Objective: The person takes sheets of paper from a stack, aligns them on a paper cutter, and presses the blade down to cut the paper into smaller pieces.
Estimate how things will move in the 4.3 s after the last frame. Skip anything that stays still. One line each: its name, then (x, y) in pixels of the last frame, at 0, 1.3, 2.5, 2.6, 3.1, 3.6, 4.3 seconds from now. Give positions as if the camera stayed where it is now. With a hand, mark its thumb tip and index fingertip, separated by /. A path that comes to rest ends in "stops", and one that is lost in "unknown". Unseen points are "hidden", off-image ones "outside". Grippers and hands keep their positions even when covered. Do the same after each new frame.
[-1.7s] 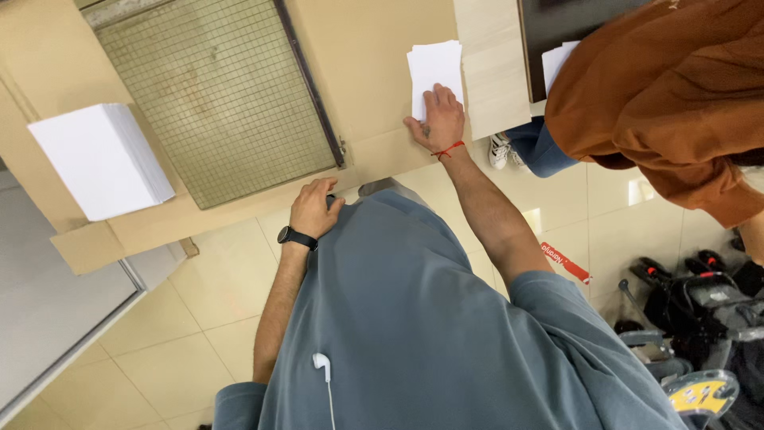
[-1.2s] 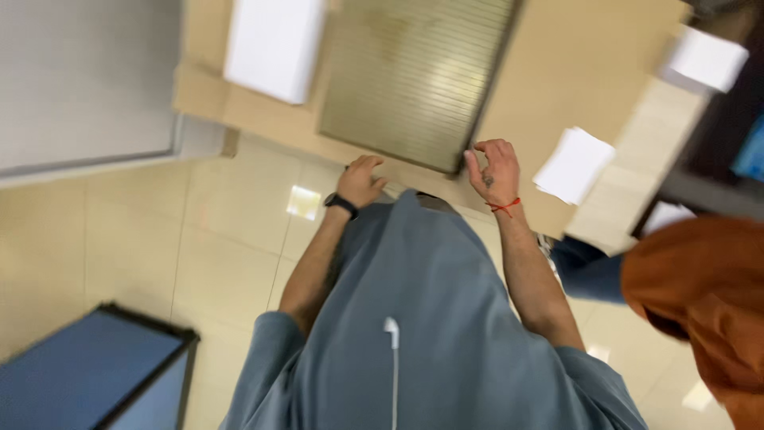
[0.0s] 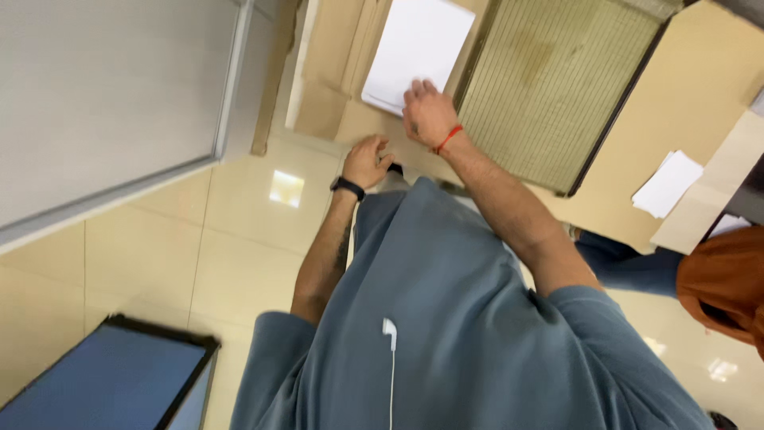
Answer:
bunch of white paper sheets: (418, 54) (402, 71) (400, 86) (427, 82) (544, 165) (556, 144) (554, 146)
left hand: (392, 156)/(389, 141) (369, 114)/(369, 113) (375, 112)/(378, 90) (387, 109)/(369, 76) (514, 151)/(516, 149) (526, 135)/(531, 131) (530, 142)/(526, 142)
right hand: (405, 109)/(412, 102) (386, 113)/(400, 109) (414, 106)/(413, 103) (451, 114)/(447, 116) (582, 181)/(585, 174) (585, 156)/(586, 150) (585, 153)/(584, 152)

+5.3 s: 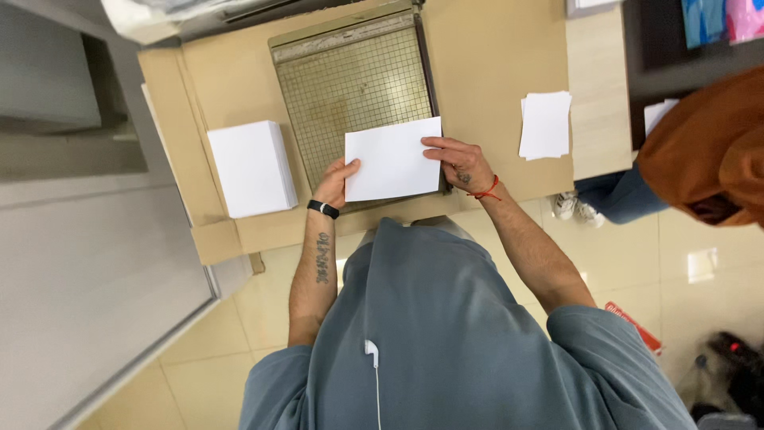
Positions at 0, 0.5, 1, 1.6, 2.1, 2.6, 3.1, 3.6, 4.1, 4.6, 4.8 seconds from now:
bunch of white paper sheets: (393, 159) (370, 141) (415, 112) (424, 85) (425, 84) (421, 81) stops
left hand: (361, 157)/(367, 155) (348, 142)/(335, 139) (387, 117)/(362, 105) (403, 108)/(389, 81) (404, 107)/(391, 82) (400, 104)/(386, 80) stops
right hand: (442, 155)/(423, 156) (446, 137)/(451, 131) (448, 122)/(452, 118) (459, 97)/(463, 97) (438, 109)/(443, 109) (434, 105)/(437, 109) (434, 101)/(439, 99) (432, 100)/(439, 100) (431, 97)/(438, 98) stops

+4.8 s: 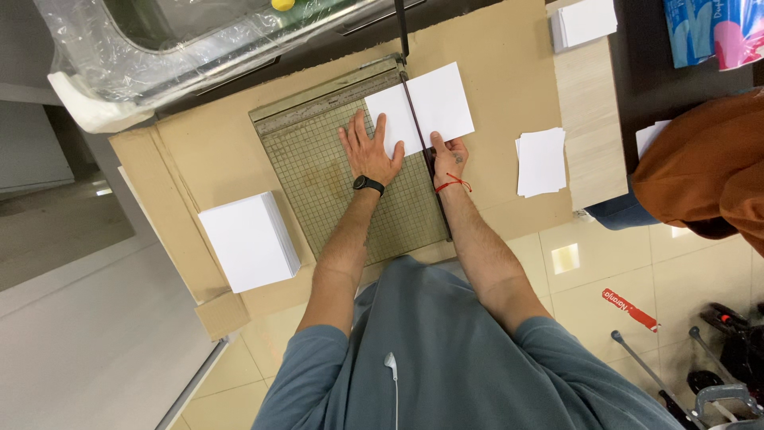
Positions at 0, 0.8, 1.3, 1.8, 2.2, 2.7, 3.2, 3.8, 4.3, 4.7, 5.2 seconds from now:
bunch of white paper sheets: (419, 110) (409, 117) (389, 114) (374, 110) (371, 120) (383, 119) (387, 111) (394, 110) (394, 112) (384, 111) (378, 112)
black paper cutter blade arm: (401, 27) (401, 27) (401, 27) outside (343, 122) (395, 181) (400, 160) (406, 150) (404, 148) (402, 158) (371, 110)
left hand: (402, 139)/(383, 112) (395, 144)/(384, 107) (387, 125)/(366, 97) (378, 112)/(360, 79) (379, 125)/(367, 92) (381, 126)/(370, 96) (383, 122)/(372, 94) (383, 129)/(374, 99) (382, 128)/(373, 98) (381, 123)/(369, 92) (381, 118)/(367, 85)
right hand: (427, 127)/(435, 126) (454, 149)/(455, 149) (437, 14)/(435, 9) outside (327, 122)/(371, 122) (418, 287)/(425, 254) (412, 263)/(431, 249) (432, 245)/(440, 252) (430, 241)/(436, 244) (424, 263)/(434, 252) (414, 106)/(448, 90)

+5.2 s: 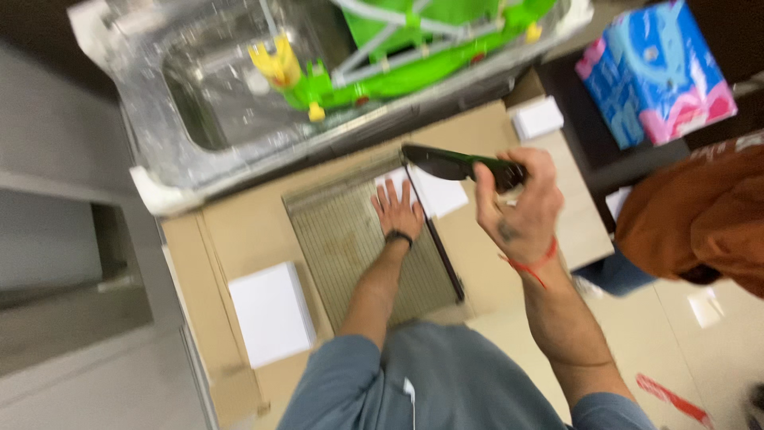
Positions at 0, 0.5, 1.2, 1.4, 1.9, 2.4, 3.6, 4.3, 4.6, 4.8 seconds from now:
bunch of white paper sheets: (421, 193) (429, 182) (439, 188) (444, 192) (450, 192) (443, 184) stops
black paper cutter blade arm: (460, 166) (403, 21) (420, 100) (420, 100) (420, 100) (420, 100) hidden hidden hidden hidden
left hand: (420, 201)/(407, 177) (415, 197)/(403, 167) (430, 215)/(418, 184) (433, 217)/(420, 184) (429, 221)/(415, 189) (438, 274)/(417, 256) (301, 367)/(301, 359) (294, 367)/(294, 359) (292, 369)/(293, 361) (285, 365)/(276, 351)
right hand: (480, 168)/(508, 153) outside (437, 205)/(442, 201) (447, 210)/(447, 208) (472, 212)/(479, 211) (490, 306)/(487, 301) (295, 329)/(286, 312) (287, 327)/(281, 310) stops

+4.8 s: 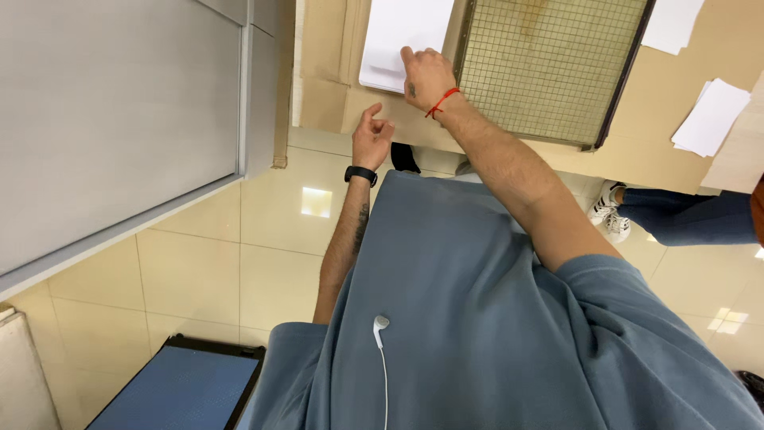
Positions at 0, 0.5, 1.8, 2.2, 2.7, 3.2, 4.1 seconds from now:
bunch of white paper sheets: (405, 41) (403, 45) (539, 34) (626, 59) (604, 74) (588, 72) (580, 71)
left hand: (390, 122)/(381, 104) (390, 124)/(386, 116) (542, 107)/(538, 64) (578, 110)/(575, 88) (576, 114)/(569, 103) (554, 107)/(547, 98) (539, 108)/(541, 94)
right hand: (413, 81)/(411, 65) (399, 89)/(409, 66) (551, 105)/(549, 106) (587, 114)/(589, 115) (577, 128)/(579, 115) (555, 123)/(559, 106) (552, 108)/(553, 103)

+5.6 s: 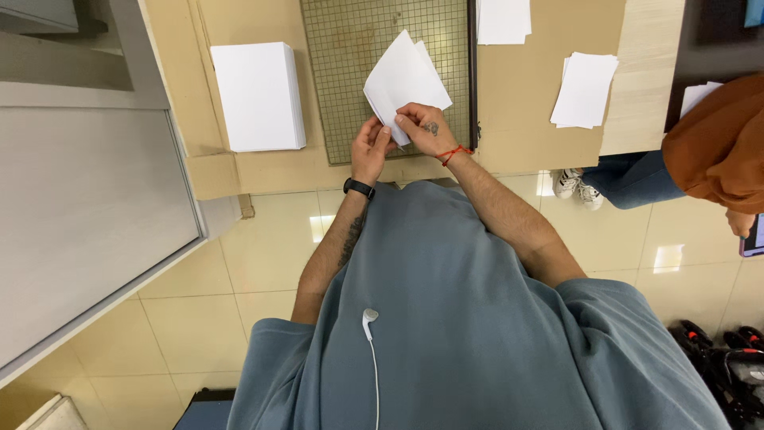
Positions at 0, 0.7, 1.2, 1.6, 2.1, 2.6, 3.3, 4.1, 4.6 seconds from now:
bunch of white paper sheets: (405, 84) (399, 96) (401, 104) (411, 96) (418, 97) (427, 80) (501, 2) (492, 2) (490, 4)
left hand: (388, 126)/(380, 112) (360, 122)/(362, 117) (361, 110)/(366, 102) (374, 101)/(378, 98) (382, 101)/(386, 92) (397, 91)/(379, 89) (462, 29)/outside (461, 34)/outside (459, 34)/outside
right hand: (397, 117)/(392, 116) (435, 100)/(459, 63) (438, 102)/(438, 84) (449, 95)/(446, 86) (462, 93)/(461, 92) (485, 84)/(489, 82) (541, 30)/(544, 31) (506, 37)/(508, 47) (501, 37)/(503, 48)

